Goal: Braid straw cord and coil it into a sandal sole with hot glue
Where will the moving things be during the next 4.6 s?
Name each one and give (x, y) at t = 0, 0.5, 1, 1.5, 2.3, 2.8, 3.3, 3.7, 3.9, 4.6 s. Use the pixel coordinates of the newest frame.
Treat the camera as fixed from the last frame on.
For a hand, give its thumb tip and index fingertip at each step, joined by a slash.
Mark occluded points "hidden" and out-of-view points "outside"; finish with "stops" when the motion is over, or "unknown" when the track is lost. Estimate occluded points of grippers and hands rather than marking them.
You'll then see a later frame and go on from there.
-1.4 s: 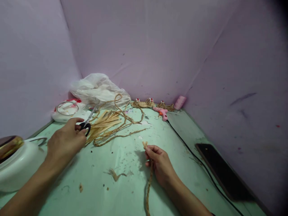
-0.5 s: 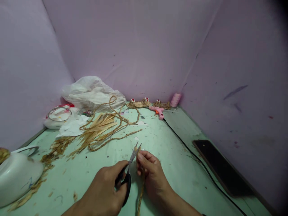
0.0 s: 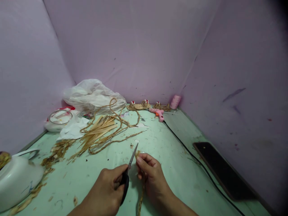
black-handled scissors: (128, 169) (125, 164) (131, 169) (133, 167) (84, 132) (84, 137) stops
short braided straw cord: (142, 192) (145, 186) (142, 182) (138, 187) (143, 185) (141, 180) (134, 161) (134, 159) (135, 161) (138, 159)
left hand: (129, 183)/(137, 178) (121, 175)/(126, 162) (124, 182)/(131, 163) (130, 182)/(136, 177) (86, 136)/(83, 134) (134, 159)/(133, 157) (136, 147)/(132, 158) (132, 144)/(126, 153) (132, 144)/(126, 154) (131, 144)/(126, 150)
right hand: (136, 157)/(137, 161) (139, 154)/(141, 151) (141, 155)/(143, 157) (137, 159)/(141, 159) (137, 155)/(142, 154) (132, 163)/(139, 153) (134, 160)/(135, 156) (133, 156)/(135, 166) (134, 158)/(136, 168) (138, 160)/(136, 168)

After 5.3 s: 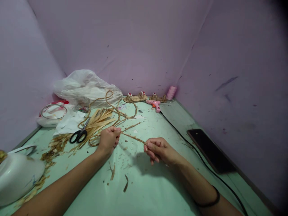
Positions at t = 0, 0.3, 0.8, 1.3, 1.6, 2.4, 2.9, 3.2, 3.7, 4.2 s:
short braided straw cord: (137, 140) (141, 148) (131, 148) (141, 153) (144, 156) (141, 159) (157, 153) (137, 159) (146, 145) (146, 143)
left hand: (123, 128)/(118, 134) (129, 139)/(133, 136) (138, 146)/(135, 151) (145, 157)/(139, 162) (146, 162)/(141, 167) (99, 134)/(100, 131) (142, 194)/(151, 174) (110, 150)/(110, 140) (144, 149)/(142, 153) (147, 148)/(142, 153)
right hand: (144, 145)/(145, 154) (143, 147)/(142, 156) (154, 129)/(147, 132) unknown

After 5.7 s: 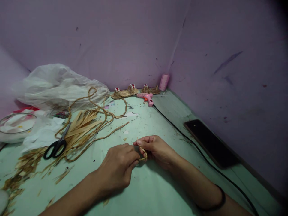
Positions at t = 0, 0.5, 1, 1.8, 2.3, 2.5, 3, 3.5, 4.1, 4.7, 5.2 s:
short braided straw cord: (144, 157) (143, 158) (144, 159) (132, 140) (132, 141) (132, 144) (130, 149) (129, 132) (127, 142) (129, 140) (135, 142)
left hand: (136, 161)/(143, 162) (131, 151)/(135, 147) (130, 154)/(138, 152) (125, 143)/(131, 137) (123, 142)/(128, 143) (123, 144)/(127, 147) (126, 151)/(128, 155) (117, 138)/(116, 147) (131, 146)/(128, 149) (130, 146)/(124, 148) (133, 151)/(128, 153)
right hand: (136, 142)/(134, 146) (134, 147)/(141, 158) (134, 150)/(128, 146) (137, 143)/(132, 139) (137, 143)/(133, 143) (136, 145)/(134, 146) (132, 152)/(130, 152) (140, 138)/(137, 140) (138, 149)/(130, 152) (137, 138)/(138, 132) unknown

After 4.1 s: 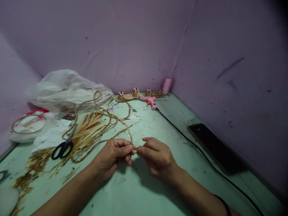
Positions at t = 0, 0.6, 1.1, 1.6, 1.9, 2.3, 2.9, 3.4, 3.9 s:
short braided straw cord: (132, 144) (134, 143) (139, 145) (141, 149) (141, 149) (142, 150) (141, 147) (139, 154) (138, 153)
left hand: (136, 148)/(133, 152) (135, 149)/(129, 150) (137, 154)/(132, 155) (139, 155)/(134, 159) (140, 156)/(135, 154) (142, 159)/(140, 158) (128, 149)/(136, 145) (126, 157)/(136, 149) (125, 154)/(135, 151)
right hand: (143, 152)/(135, 154) (142, 140)/(142, 135) unknown

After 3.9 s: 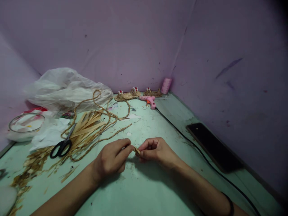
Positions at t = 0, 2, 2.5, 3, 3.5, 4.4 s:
black-handled scissors: (66, 142) (60, 132) (68, 116) (102, 119) (141, 154) (140, 154)
short braided straw cord: (137, 152) (152, 152) (152, 156) (156, 162) (160, 169) (156, 174)
left hand: (125, 152)/(134, 149) (60, 137)/(57, 138) (70, 120)/(67, 114) (104, 128)/(105, 120) (140, 163)/(142, 156) (140, 164)/(144, 161)
right hand: (139, 155)/(140, 151) (146, 136)/(148, 137) (146, 136)/(148, 137) unknown

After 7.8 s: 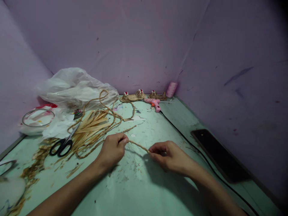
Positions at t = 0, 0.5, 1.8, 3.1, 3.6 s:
short braided straw cord: (142, 147) (144, 142) (146, 144) (139, 140) (128, 147)
pink hot glue gun: (154, 103) (154, 103) (173, 94) (172, 138) (142, 119)
left hand: (127, 140)/(126, 147) (123, 136)/(123, 140) (127, 139)/(127, 145) (126, 149)/(123, 154) (119, 160)/(117, 164)
right hand: (150, 156)/(148, 160) (202, 125)/(198, 123) (165, 110)/(165, 104) (170, 151)/(165, 149) (137, 124)/(139, 125)

